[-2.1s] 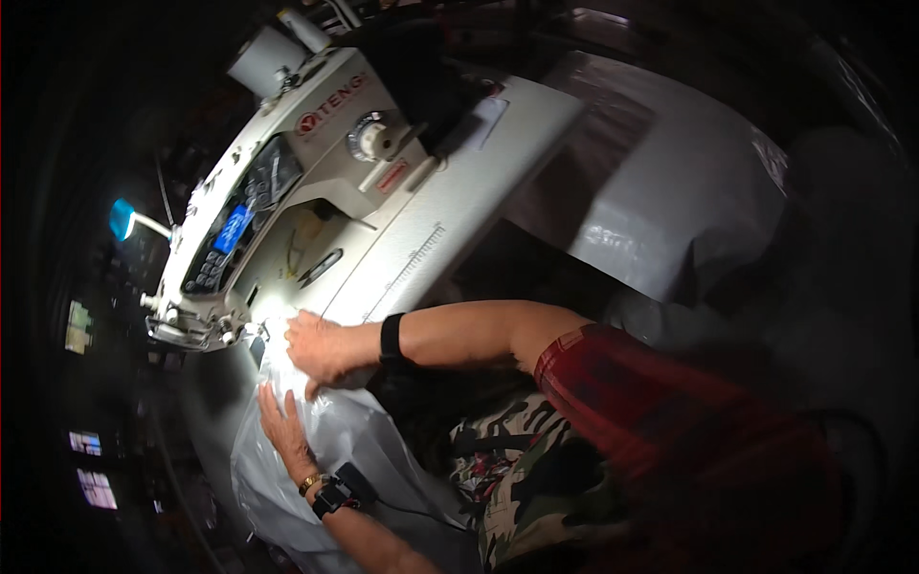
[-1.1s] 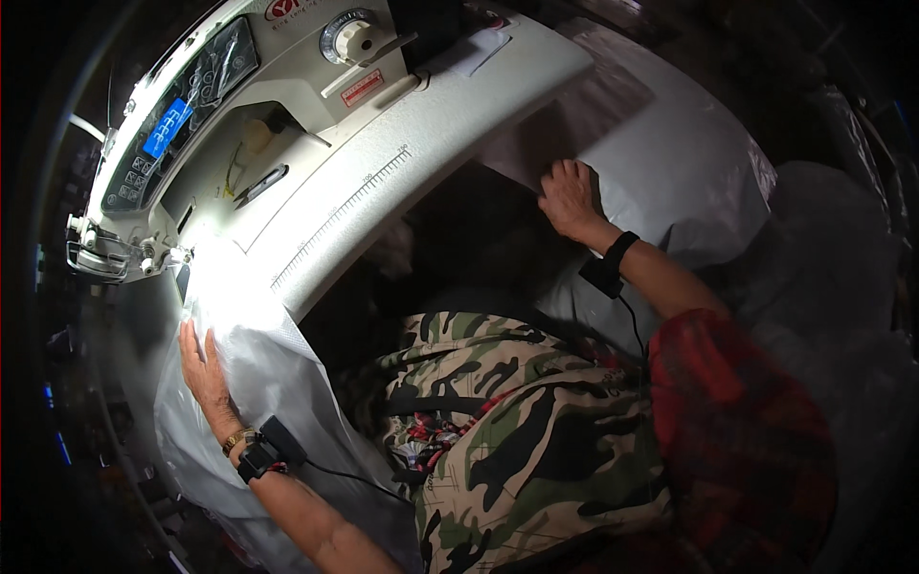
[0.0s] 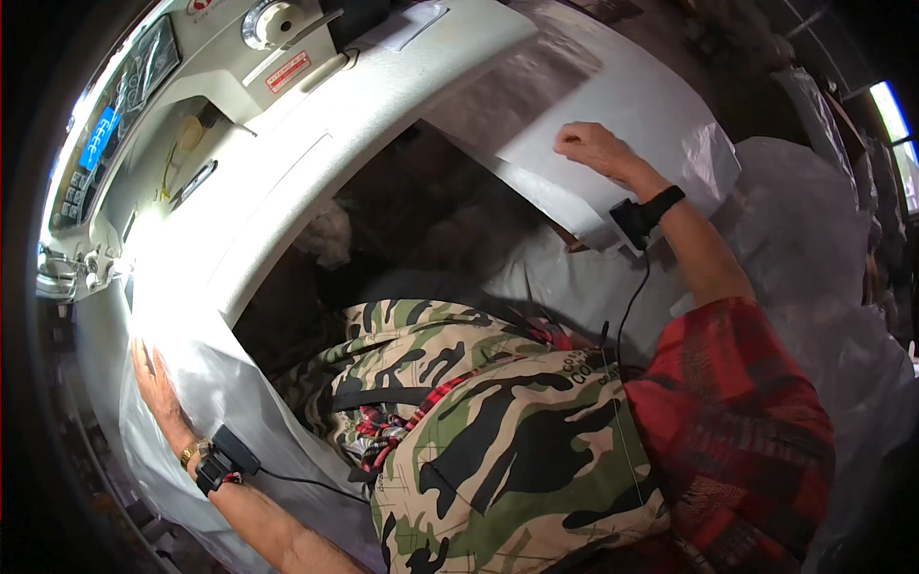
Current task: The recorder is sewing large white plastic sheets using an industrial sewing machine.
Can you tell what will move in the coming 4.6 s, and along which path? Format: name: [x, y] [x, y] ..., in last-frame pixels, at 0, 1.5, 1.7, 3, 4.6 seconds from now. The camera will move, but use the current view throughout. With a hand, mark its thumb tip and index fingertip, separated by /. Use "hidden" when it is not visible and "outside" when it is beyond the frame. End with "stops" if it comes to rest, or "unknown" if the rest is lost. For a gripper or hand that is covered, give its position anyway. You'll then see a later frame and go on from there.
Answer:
glossy white plastic sack: [215, 402] [215, 409] [212, 406] [221, 404] [175, 381]
white woven plastic sheet: [617, 122] [596, 127] [596, 126] [634, 110] [644, 62]
left hand: [151, 349]/[137, 335] [149, 356]/[140, 339] [149, 358]/[141, 340] [150, 346]/[137, 333] [355, 220]/[349, 157]
right hand: [556, 152]/[567, 148] [597, 161]/[597, 160] [596, 159]/[598, 159] [740, 13]/[732, 17] unknown

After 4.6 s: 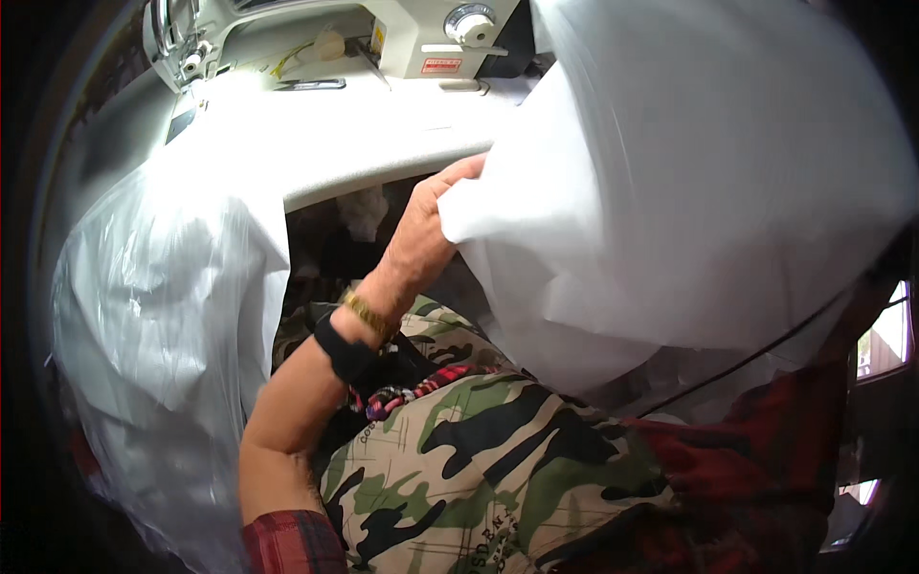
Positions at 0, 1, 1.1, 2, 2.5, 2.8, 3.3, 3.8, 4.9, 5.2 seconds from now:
white woven plastic sheet: [675, 194] [349, 322] [341, 368] [307, 422] [299, 393] [340, 341] [333, 328] [292, 365] [138, 394] [167, 364]
white woven plastic sheet: hidden [702, 232] [648, 296] [560, 252] [602, 220] [594, 228] [608, 227] [626, 199] stops
left hand: [495, 189]/[500, 150] [124, 325]/[107, 295] [128, 335]/[112, 306] [76, 363]/[69, 343] unknown

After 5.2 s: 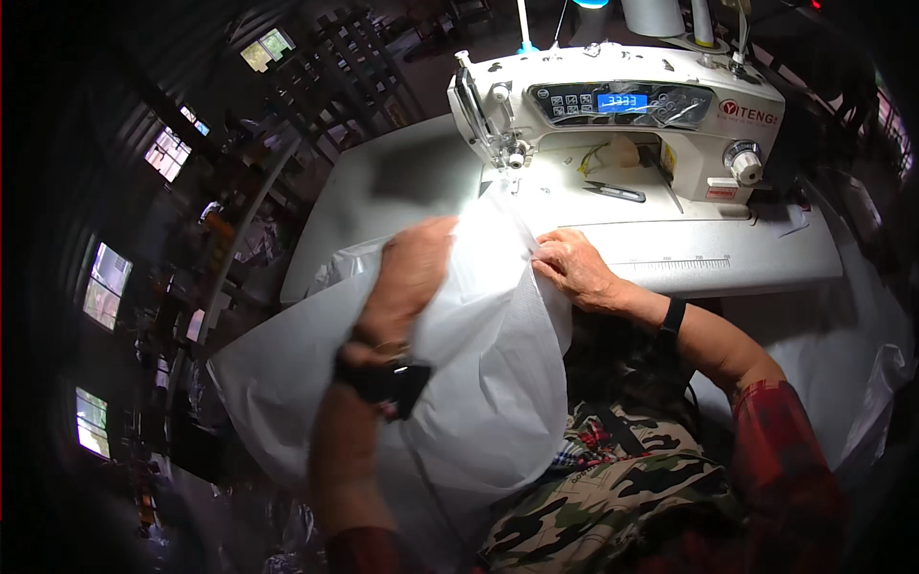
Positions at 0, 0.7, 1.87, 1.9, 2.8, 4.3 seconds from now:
glossy white plastic sack: [342, 267] [342, 267] [376, 319] [377, 321] [336, 362] [355, 315]
white woven plastic sheet: [445, 366] [516, 384] [516, 352] [517, 353] [504, 371] [512, 345]
left hand: [449, 243]/[445, 226] [508, 230]/[484, 204] [498, 202]/[493, 200] [497, 199]/[493, 198] [527, 229]/[517, 224] [485, 191]/[486, 201]
right hand: [533, 266]/[533, 262] [794, 391]/[795, 357] [532, 203]/[534, 209] [533, 201]/[535, 208] [532, 232]/[534, 214] [555, 352]/[580, 346]

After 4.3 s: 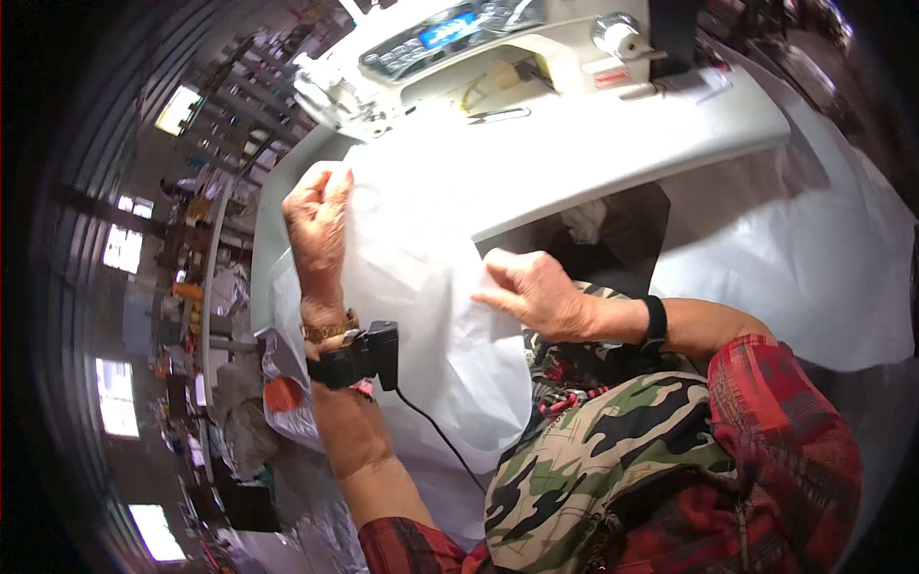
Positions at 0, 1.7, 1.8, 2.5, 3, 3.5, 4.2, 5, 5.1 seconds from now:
glossy white plastic sack: [287, 323] [405, 459] [406, 460] [431, 493] [291, 324] [295, 334] [291, 336] [303, 326] [306, 326]
white woven plastic sheet: [424, 301] [426, 332] [426, 331] [429, 296] [430, 324] [437, 331] [433, 323] [462, 315] [465, 313]
left hand: [348, 169]/[353, 178] [322, 177]/[338, 188] [321, 178]/[337, 188] [329, 177]/[335, 191] [369, 186]/[371, 194] [394, 181]/[386, 199] [368, 155]/[367, 173] [405, 157]/[402, 181] [412, 154]/[410, 176]
right hand: [474, 294]/[502, 281] [403, 295]/[390, 309] [402, 295]/[391, 309] [439, 212]/[441, 191] [383, 189]/[384, 207] [422, 216]/[416, 193] [435, 222]/[422, 197] [434, 185]/[433, 174] [441, 186]/[437, 171]

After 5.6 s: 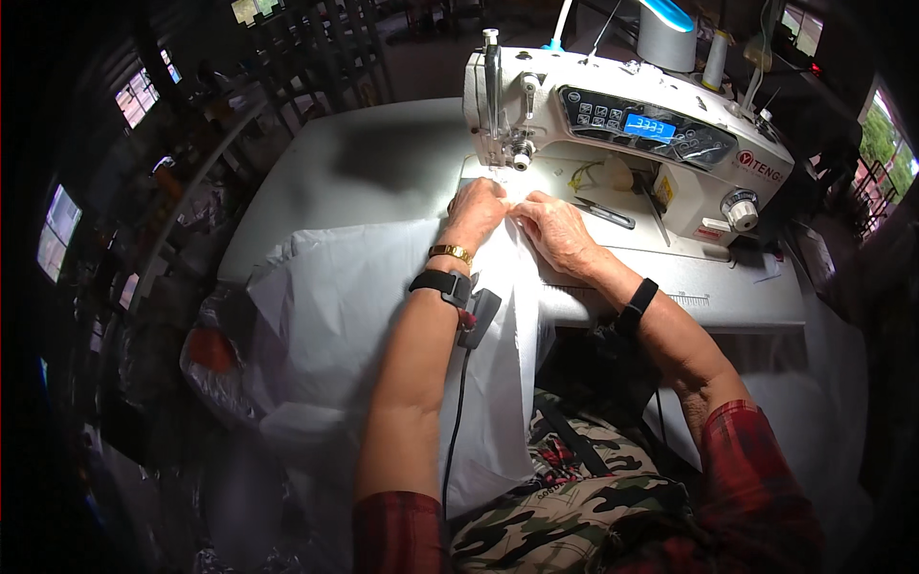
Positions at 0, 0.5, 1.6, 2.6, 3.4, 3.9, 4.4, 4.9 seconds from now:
glossy white plastic sack: [294, 309] [279, 312] [293, 276] [279, 287] [285, 282] [274, 302] [282, 296] [286, 276]
white woven plastic sheet: [481, 373] [435, 361] [433, 362] [441, 371] [459, 367] [452, 383] [424, 356] [412, 342]
left hand: [511, 205]/[498, 205] [521, 260]/[508, 232] [485, 226]/[482, 205] [493, 237]/[493, 214] [492, 231]/[487, 212] [493, 222]/[481, 206] [419, 274]/[392, 241] [401, 255]/[386, 224]
right hand: [524, 220]/[523, 220] [511, 233]/[514, 223] [505, 191]/[507, 178] [521, 182]/[515, 160] [520, 180]/[518, 158] [518, 195]/[516, 171] [528, 326]/[520, 331] [441, 367]/[438, 347]

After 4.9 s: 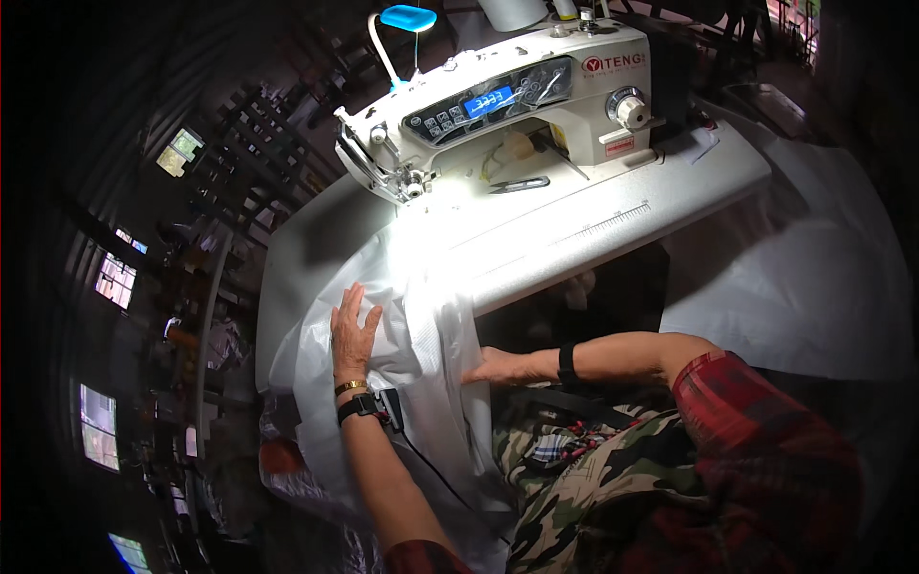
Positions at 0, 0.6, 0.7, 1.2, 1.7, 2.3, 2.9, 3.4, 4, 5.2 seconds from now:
white woven plastic sheet: [424, 373] [427, 373] [426, 371] [446, 376] [445, 369] [446, 368] [461, 372] [452, 356] stops
left hand: [382, 308]/[360, 289] [379, 310]/[359, 291] [377, 309]/[359, 291] [375, 312]/[357, 293] [368, 314]/[354, 296] [365, 315]/[352, 296] [380, 312]/[360, 294] [389, 308]/[363, 293] [390, 305]/[366, 293] [376, 261]/[374, 254]
right hand: [454, 382]/[450, 367] [475, 377]/[483, 389] [490, 367]/[490, 392] [525, 368]/[533, 386] [521, 366]/[530, 382] [520, 365]/[533, 382] [501, 278]/[511, 277] [472, 243]/[483, 241] [477, 232]/[486, 231] [512, 257]/[510, 263]

